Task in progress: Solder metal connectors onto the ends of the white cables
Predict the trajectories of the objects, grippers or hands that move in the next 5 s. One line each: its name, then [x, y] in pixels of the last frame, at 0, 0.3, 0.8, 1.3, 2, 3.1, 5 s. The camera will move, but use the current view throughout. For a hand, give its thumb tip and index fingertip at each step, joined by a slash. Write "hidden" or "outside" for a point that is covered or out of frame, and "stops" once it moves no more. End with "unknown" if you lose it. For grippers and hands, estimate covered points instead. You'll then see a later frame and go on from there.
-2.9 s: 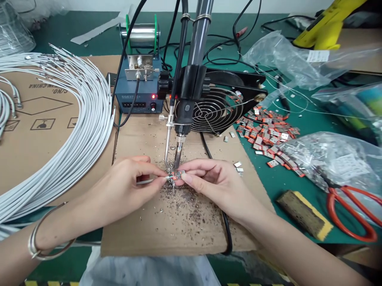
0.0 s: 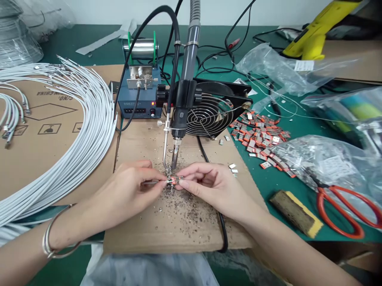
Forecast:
white cable: [152, 183] [156, 226] [151, 252] [152, 196] [148, 178] [151, 190] hidden
metal connector with orange insert: [177, 180] [190, 216] [195, 245] [182, 197] [176, 175] [179, 186] hidden
left hand: [163, 183]/[169, 188] [171, 223]/[177, 229] [168, 252]/[182, 255] [167, 198]/[171, 202] [163, 178]/[168, 181] [164, 189]/[169, 194] [133, 234]/[144, 237]
right hand: [177, 184]/[177, 178] [192, 217]/[187, 211] [195, 250]/[192, 236] [177, 202]/[182, 197] [175, 176]/[176, 174] [178, 189]/[179, 184] [220, 252]/[211, 239]

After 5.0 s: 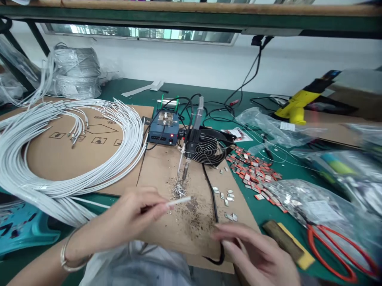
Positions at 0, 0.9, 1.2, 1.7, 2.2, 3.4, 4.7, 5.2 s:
white cable: [170, 204] [175, 228] [176, 233] [177, 239] [179, 243] [177, 223] [159, 193] [171, 186]
metal connector with orange insert: hidden hidden hidden hidden hidden hidden [246, 173] [186, 186]
left hand: [163, 201]/[165, 212] [173, 229]/[177, 241] [173, 232]/[177, 247] [177, 234]/[176, 251] [178, 237]/[176, 256] [176, 228]/[175, 237] [176, 189]/[173, 193] [180, 185]/[178, 192]
right hand: [214, 236]/[208, 226] [182, 227]/[179, 229] [182, 230]/[177, 231] [186, 241]/[177, 235] [182, 244]/[175, 242] [179, 220]/[184, 232] [242, 173]/[252, 177] [184, 187]/[183, 184]

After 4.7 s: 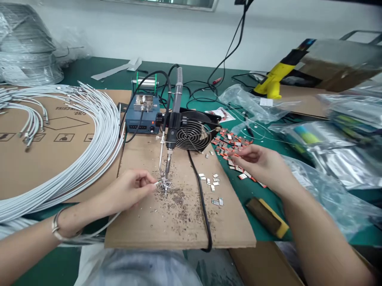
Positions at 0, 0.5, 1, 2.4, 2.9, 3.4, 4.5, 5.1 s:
white cable: [140, 193] [153, 182] [152, 182] [152, 181] [152, 181] [152, 182] [147, 184] [147, 183]
metal connector with orange insert: [231, 155] [170, 180] [170, 177] stops
right hand: [227, 156]/[237, 159] [168, 181]/[167, 177] [169, 176]/[169, 176] stops

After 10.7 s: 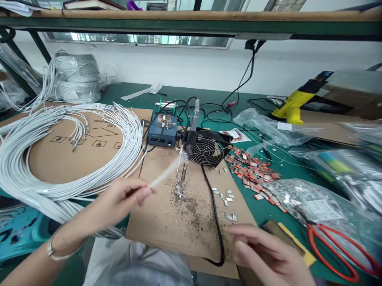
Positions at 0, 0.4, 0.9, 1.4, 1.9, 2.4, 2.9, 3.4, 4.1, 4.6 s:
white cable: [149, 188] [186, 230] [185, 234] [176, 232] [182, 227] [175, 232] [174, 229] [177, 222] [152, 203] [149, 198]
left hand: [149, 189]/[153, 196] [191, 231]/[194, 242] [187, 235]/[183, 246] [179, 232]/[172, 250] [178, 232]/[183, 243] [176, 231]/[170, 254] [177, 230]/[178, 238] [181, 228]/[182, 236] [171, 198]/[167, 203] [177, 189]/[175, 193]
right hand: [224, 237]/[217, 229] [193, 227]/[190, 229] [191, 229]/[195, 242] [186, 230]/[184, 222] [196, 221]/[199, 234] [179, 231]/[180, 236] [217, 217]/[216, 223] [179, 220]/[183, 231] [260, 169]/[265, 179] unknown

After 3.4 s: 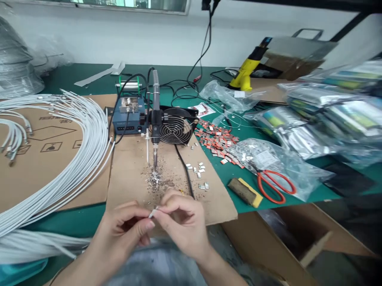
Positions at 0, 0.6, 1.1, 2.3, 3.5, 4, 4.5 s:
white cable: [151, 214] [127, 201] [123, 196] [131, 185] stops
left hand: [155, 219]/[159, 225] [146, 189]/[144, 194] [151, 177]/[151, 182] [150, 173]/[154, 177] stops
right hand: [153, 212]/[157, 222] [222, 138]/[227, 146] unknown

